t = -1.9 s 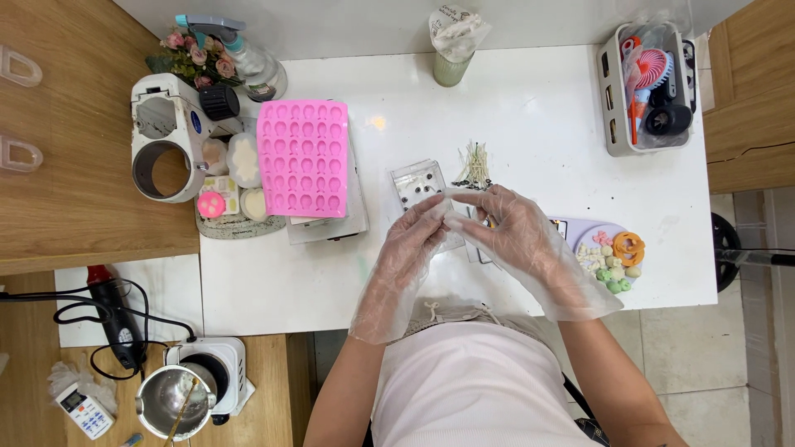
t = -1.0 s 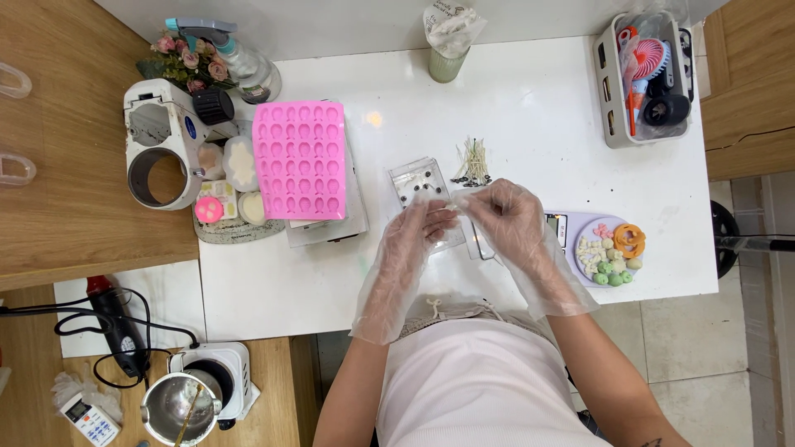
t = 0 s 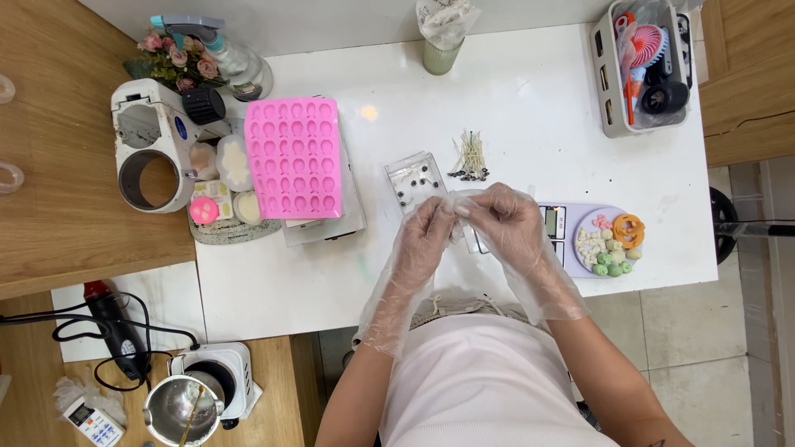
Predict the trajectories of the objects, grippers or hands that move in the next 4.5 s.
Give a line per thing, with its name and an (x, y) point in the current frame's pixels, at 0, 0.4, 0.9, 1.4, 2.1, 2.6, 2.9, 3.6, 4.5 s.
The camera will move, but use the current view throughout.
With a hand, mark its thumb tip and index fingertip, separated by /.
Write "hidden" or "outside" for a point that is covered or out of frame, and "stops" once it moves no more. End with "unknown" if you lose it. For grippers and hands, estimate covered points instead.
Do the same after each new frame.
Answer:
short white candle wick with metal tab: (456, 206) (459, 213) (472, 219) (483, 224) (475, 258) (472, 261) (473, 245) (499, 154) (482, 142)
left hand: (450, 203)/(461, 219) (455, 214)/(468, 223) (471, 216)/(480, 225) (474, 227)/(476, 238) (465, 251)/(482, 272) (467, 257)/(481, 270) (465, 246)/(462, 242) (434, 227)/(440, 246) (437, 226)/(438, 247)
right hand: (459, 210)/(460, 206) (471, 215)/(474, 205) (483, 218)/(487, 207) (488, 218)/(489, 227) (483, 257)/(486, 266) (480, 269)/(490, 266) (480, 250)/(483, 255) (503, 149)/(510, 145) (485, 136)/(502, 138)

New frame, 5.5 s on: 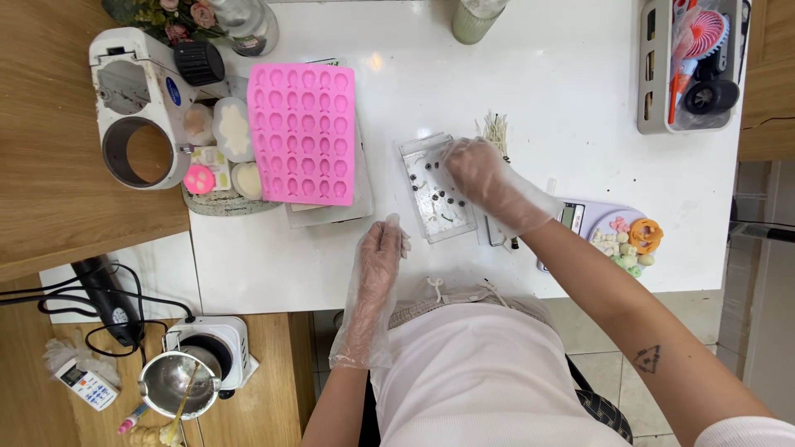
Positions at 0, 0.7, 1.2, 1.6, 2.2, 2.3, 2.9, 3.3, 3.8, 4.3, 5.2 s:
short white candle wick with metal tab: hidden (449, 186) (460, 206) (462, 213) (474, 203) (475, 199) (520, 115) (509, 104) hidden hidden hidden
left hand: (395, 220)/(403, 238) (427, 200)/(444, 206) (452, 208)/(448, 196) (461, 217)/(458, 224) (473, 205)/(464, 215) (476, 196)/(469, 207) (461, 175)/(454, 195) (457, 173)/(451, 188) (396, 205)/(402, 217) (404, 206)/(410, 213) (420, 186)/(426, 191)
right hand: (459, 161)/(465, 161) (453, 187)/(454, 184) (468, 210)/(467, 203) (471, 216)/(468, 213) (481, 204)/(474, 210) (485, 199)/(480, 208) (526, 111)/(530, 116) (514, 95)/(522, 104) (441, 160)/(460, 165) (441, 167)/(444, 162) (463, 200)/(465, 175)

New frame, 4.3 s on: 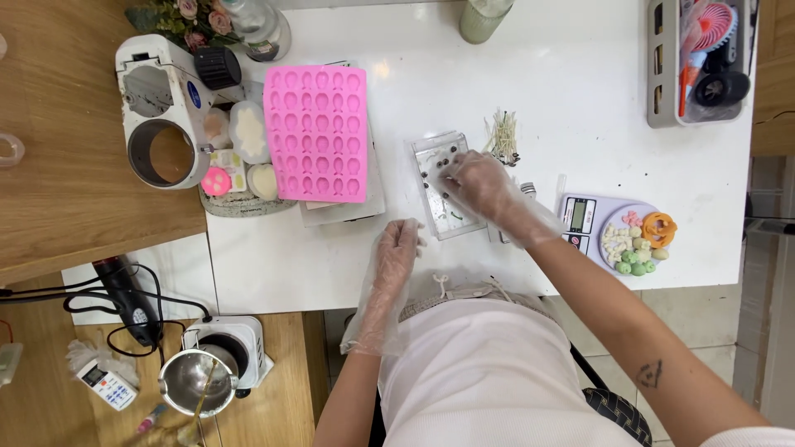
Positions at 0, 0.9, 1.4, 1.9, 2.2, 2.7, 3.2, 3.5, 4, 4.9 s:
short white candle wick with metal tab: hidden (460, 204) (437, 207) (455, 209) (457, 213) (454, 210) (491, 170) (510, 148) (509, 121) hidden
left hand: (413, 222)/(419, 228) (429, 203)/(434, 208) (428, 205)/(433, 212) (446, 213)/(447, 210) (448, 213)/(448, 209) (445, 209)/(453, 216) (448, 207)/(451, 219) (454, 191)/(460, 210) (436, 178)/(438, 191) (411, 199)/(418, 209)
right hand: (447, 184)/(450, 179) (471, 216)/(471, 192) (441, 225)/(448, 205) (461, 215)/(463, 207) (464, 221)/(469, 211) (468, 211)/(454, 219) (462, 206)/(452, 207) (511, 148)/(515, 157) (513, 115)/(520, 117) (485, 180)/(488, 189)

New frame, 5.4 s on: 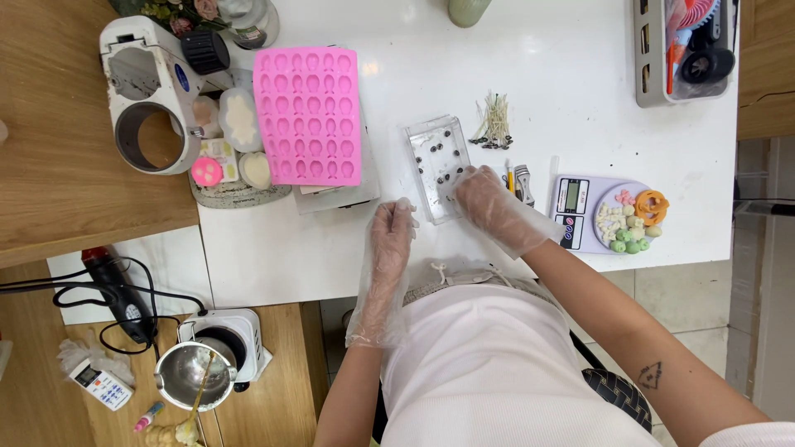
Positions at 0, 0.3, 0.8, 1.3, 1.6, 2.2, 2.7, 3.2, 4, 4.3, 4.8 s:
short white candle wick with metal tab: hidden (444, 210) (445, 204) (456, 192) (500, 138) (498, 118) hidden hidden hidden hidden hidden
left hand: (404, 202)/(410, 213) (435, 215)/(426, 199) (430, 198)/(439, 200) (433, 194)/(437, 194) (419, 189)/(423, 182) (409, 186)/(414, 177) (397, 198)/(402, 190) (401, 212)/(406, 204) (446, 198)/(450, 206) (434, 190)/(443, 196) (498, 257)/(500, 254)
right hand: (473, 196)/(475, 197) (454, 215)/(459, 207) (452, 217)/(455, 205) (463, 197)/(465, 198) (505, 137)/(507, 140) (502, 109)/(507, 122) (474, 178)/(473, 179) (436, 205)/(449, 207) (461, 208)/(464, 198) (476, 203)/(478, 177) (487, 166)/(509, 134)

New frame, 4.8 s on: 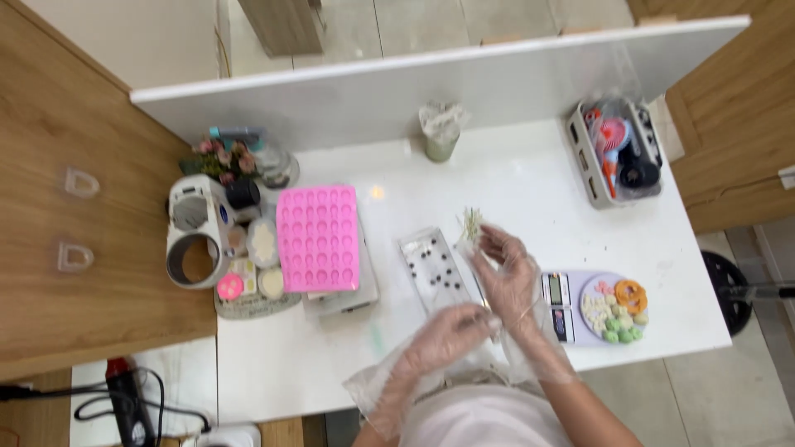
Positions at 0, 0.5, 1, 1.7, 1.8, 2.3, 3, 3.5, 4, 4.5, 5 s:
short white candle wick with metal tab: hidden hidden hidden (431, 243) (434, 247) (438, 242) (455, 261) (456, 265) (451, 276) (465, 284) (486, 234)
left hand: (490, 324)/(494, 324) (509, 325)/(501, 340) (445, 263)/(448, 273) (425, 240)/(424, 249) (428, 242)/(426, 248) (425, 242)/(418, 251) (444, 259)/(447, 275) (456, 268)/(453, 289) (451, 278)/(456, 280) (454, 286)/(463, 292) (436, 260)/(446, 272)
right hand: (471, 251)/(485, 226) (483, 245)/(476, 259) (487, 245)/(484, 236) (446, 262)/(446, 232) (447, 264)/(445, 235) (457, 257)/(460, 238) (471, 279)/(473, 251) (474, 281)/(475, 264) (466, 288)/(465, 275) (470, 283)/(468, 283) (490, 233)/(495, 234)

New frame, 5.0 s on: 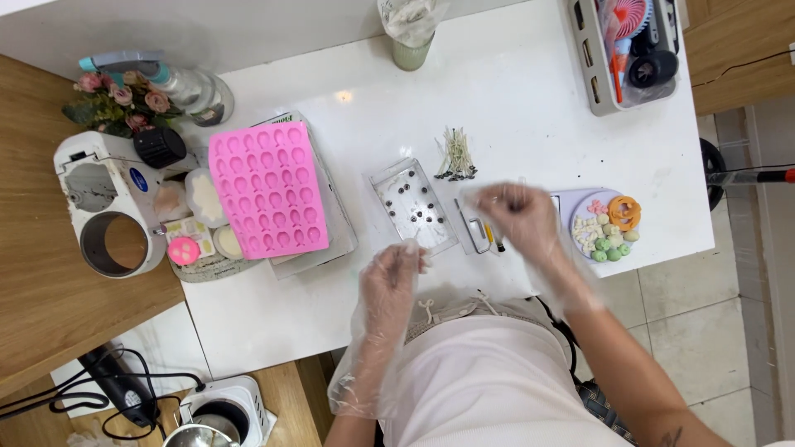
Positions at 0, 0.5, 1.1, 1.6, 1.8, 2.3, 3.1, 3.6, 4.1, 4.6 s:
short white candle wick with metal tab: (470, 201) (472, 141) hidden hidden hidden hidden hidden hidden hidden hidden
short white candle wick with metal tab: hidden hidden hidden hidden hidden (427, 251) (432, 256) (461, 231) (440, 246) (487, 155)
left hand: (412, 248)/(424, 257) (401, 247)/(410, 252) (392, 256)/(401, 260) (378, 277)/(388, 275) (377, 279)/(386, 276) (427, 248)/(425, 249) (424, 247)/(429, 262) (409, 242)/(421, 250) (431, 246)/(433, 256) (408, 233)/(409, 254)
right hand: (474, 201)/(480, 199) (472, 139)/(478, 138) (482, 147)/(483, 133) (435, 234)/(426, 227) (438, 233)/(441, 232) (436, 260)/(434, 248) (440, 267)/(442, 255) (462, 235)/(465, 238) (448, 251)/(450, 245) (492, 153)/(495, 152)

